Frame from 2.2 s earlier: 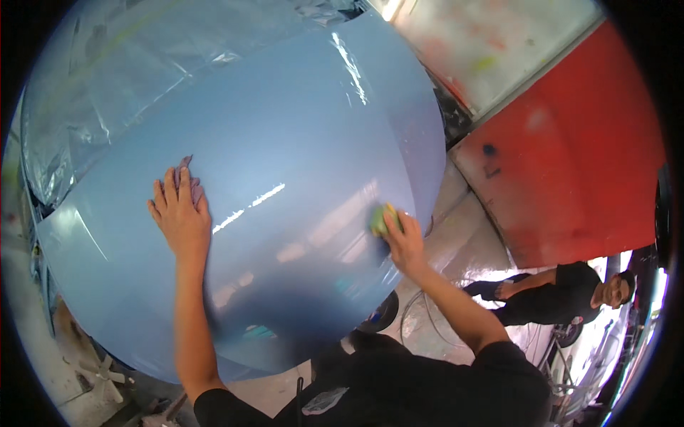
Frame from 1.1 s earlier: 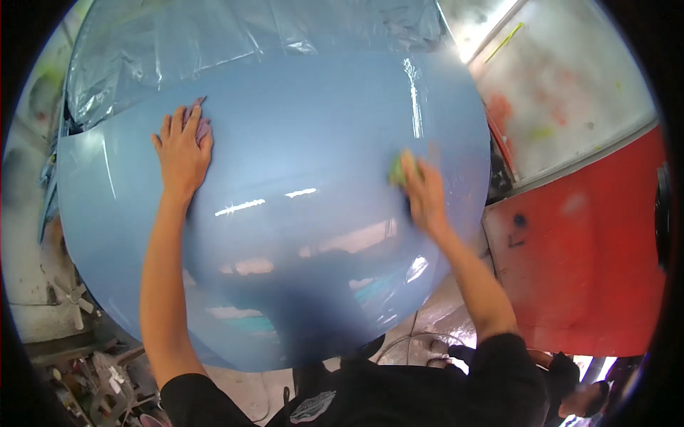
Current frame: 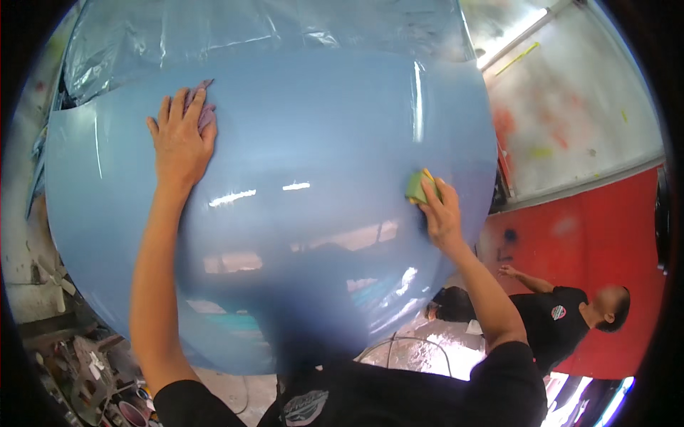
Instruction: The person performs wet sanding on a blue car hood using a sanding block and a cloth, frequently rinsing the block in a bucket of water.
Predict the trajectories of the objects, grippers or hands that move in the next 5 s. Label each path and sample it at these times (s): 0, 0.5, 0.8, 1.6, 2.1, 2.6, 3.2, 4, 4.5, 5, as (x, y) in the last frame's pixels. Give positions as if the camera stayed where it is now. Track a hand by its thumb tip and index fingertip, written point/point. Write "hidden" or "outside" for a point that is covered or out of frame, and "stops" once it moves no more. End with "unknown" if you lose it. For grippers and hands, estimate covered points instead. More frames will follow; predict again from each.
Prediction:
green and yellow sanding block: (421, 187) (416, 178) (432, 62) (428, 140) (411, 198) (407, 210) (417, 188) (441, 62) (450, 66) (405, 53)
purple cloth: (201, 109) (198, 111) (212, 101) (193, 110) (201, 109) (208, 109) (202, 108) (212, 99) (223, 95) (220, 97)
left hand: (204, 118)/(199, 90) (202, 120)/(197, 91) (216, 111)/(213, 82) (198, 120)/(192, 92) (204, 118)/(200, 89) (213, 117)/(205, 91) (208, 118)/(200, 92) (218, 110)/(214, 83) (228, 105)/(226, 77) (227, 106)/(220, 80)
right hand: (425, 184)/(423, 163) (424, 175)/(422, 149) (435, 75)/(437, 57) (437, 152)/(434, 129) (424, 191)/(416, 171) (412, 198)/(404, 179) (428, 194)/(422, 178) (444, 74)/(446, 56) (449, 79)/(450, 62) (410, 65)/(407, 47)

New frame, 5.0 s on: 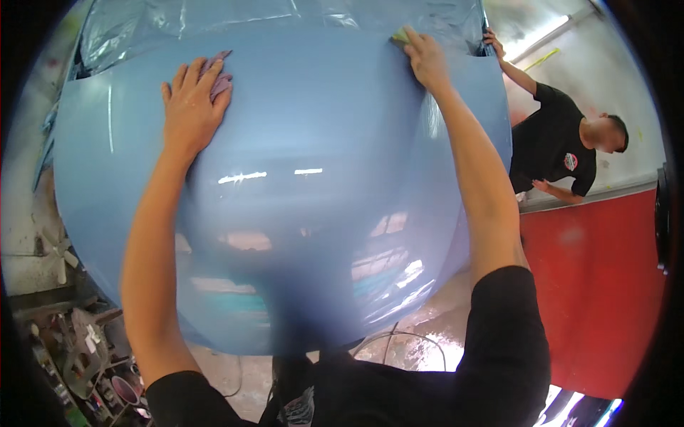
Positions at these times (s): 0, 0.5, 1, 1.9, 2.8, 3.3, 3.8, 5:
green and yellow sanding block: (402, 36) (379, 37) (391, 71) (416, 173) (439, 344) (433, 356) (416, 382) (397, 398)
purple cloth: (217, 78) (220, 77) (216, 79) (196, 92) (397, 41) (443, 189) (390, 269) (371, 161)
left hand: (224, 87)/(218, 62) (228, 86)/(221, 60) (225, 87)/(217, 61) (203, 99)/(196, 74) (396, 49)/(400, 37) (433, 207)/(444, 197) (377, 281)/(401, 276) (370, 177)/(379, 157)
right hand: (407, 48)/(404, 30) (387, 48)/(382, 30) (404, 88)/(397, 69) (425, 168)/(425, 145) (432, 355)/(445, 341) (430, 363)/(441, 352) (414, 385)/(423, 378) (398, 393)/(405, 386)

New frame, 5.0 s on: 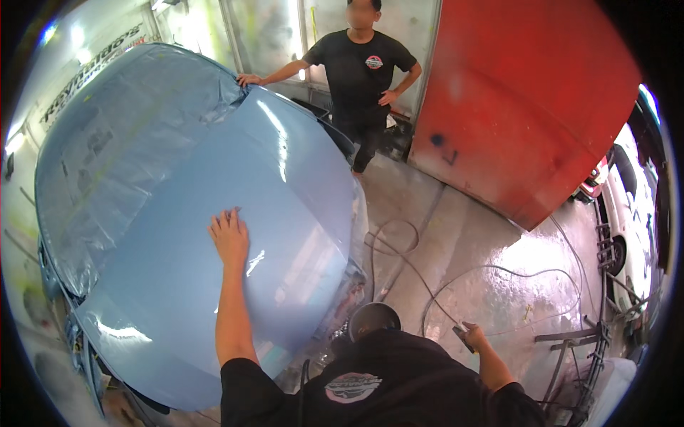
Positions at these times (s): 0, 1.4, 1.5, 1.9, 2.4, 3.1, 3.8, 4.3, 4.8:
green and yellow sanding block: (464, 337) hidden hidden (460, 343) (474, 359) (464, 366) (453, 354) (461, 365) (457, 357)
purple cloth: (232, 218) (237, 215) (236, 215) (233, 218) (242, 215) (234, 219) (324, 243) (360, 277) (248, 226)
left hand: (239, 224)/(234, 212) (238, 225)/(233, 212) (237, 225)/(232, 212) (235, 226)/(233, 209) (246, 225)/(243, 208) (237, 228)/(234, 211) (327, 256)/(329, 239) (357, 292)/(359, 282) (253, 234)/(253, 219)
right hand: (458, 333)/(462, 323) (456, 389)/(458, 380) (456, 389)/(459, 381) (456, 347)/(461, 341) (467, 365)/(466, 359) (451, 371)/(452, 365) (448, 361)/(449, 351) (453, 368)/(453, 358) (454, 361)/(454, 352)

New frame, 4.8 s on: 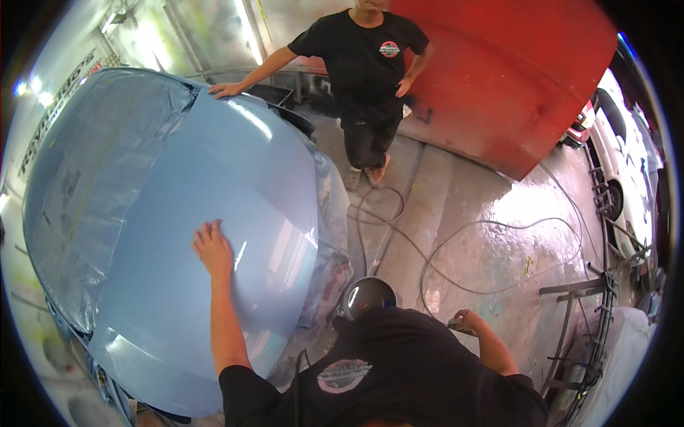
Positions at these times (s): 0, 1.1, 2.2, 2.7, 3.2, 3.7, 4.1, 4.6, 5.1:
green and yellow sanding block: (457, 325) hidden hidden (454, 301) (372, 226) (361, 248) (364, 260) (366, 260) (371, 257)
left hand: (222, 237)/(220, 222) (218, 235)/(214, 221) (218, 236)/(214, 222) (219, 236)/(215, 221) (351, 240)/(349, 224) (358, 253)/(352, 230) (354, 263)/(355, 237) (358, 260)/(363, 242) (361, 257)/(366, 237)
right hand: (455, 329)/(454, 320) (451, 373)/(448, 362) (449, 370)/(445, 359) (446, 302)/(453, 294) (378, 240)/(375, 218) (368, 262)/(362, 242) (364, 275)/(358, 249) (367, 275)/(363, 251) (371, 274)/(367, 251)

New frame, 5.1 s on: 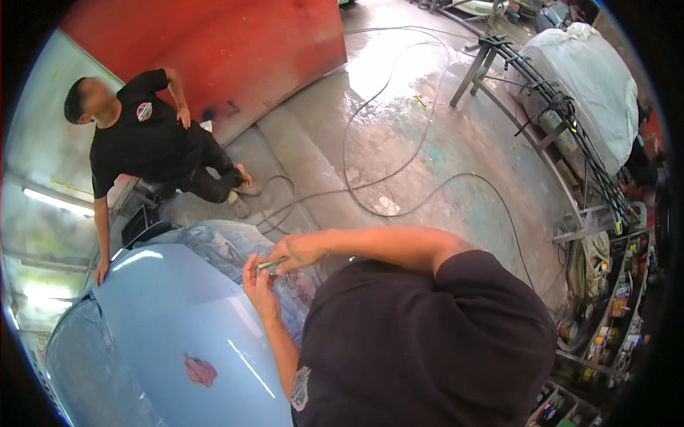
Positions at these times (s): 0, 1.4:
green and yellow sanding block: (270, 264) (303, 246)
left hand: (265, 271)/(254, 255) (334, 354)/(301, 318)
right hand: (281, 275)/(262, 264) (310, 250)/(296, 239)

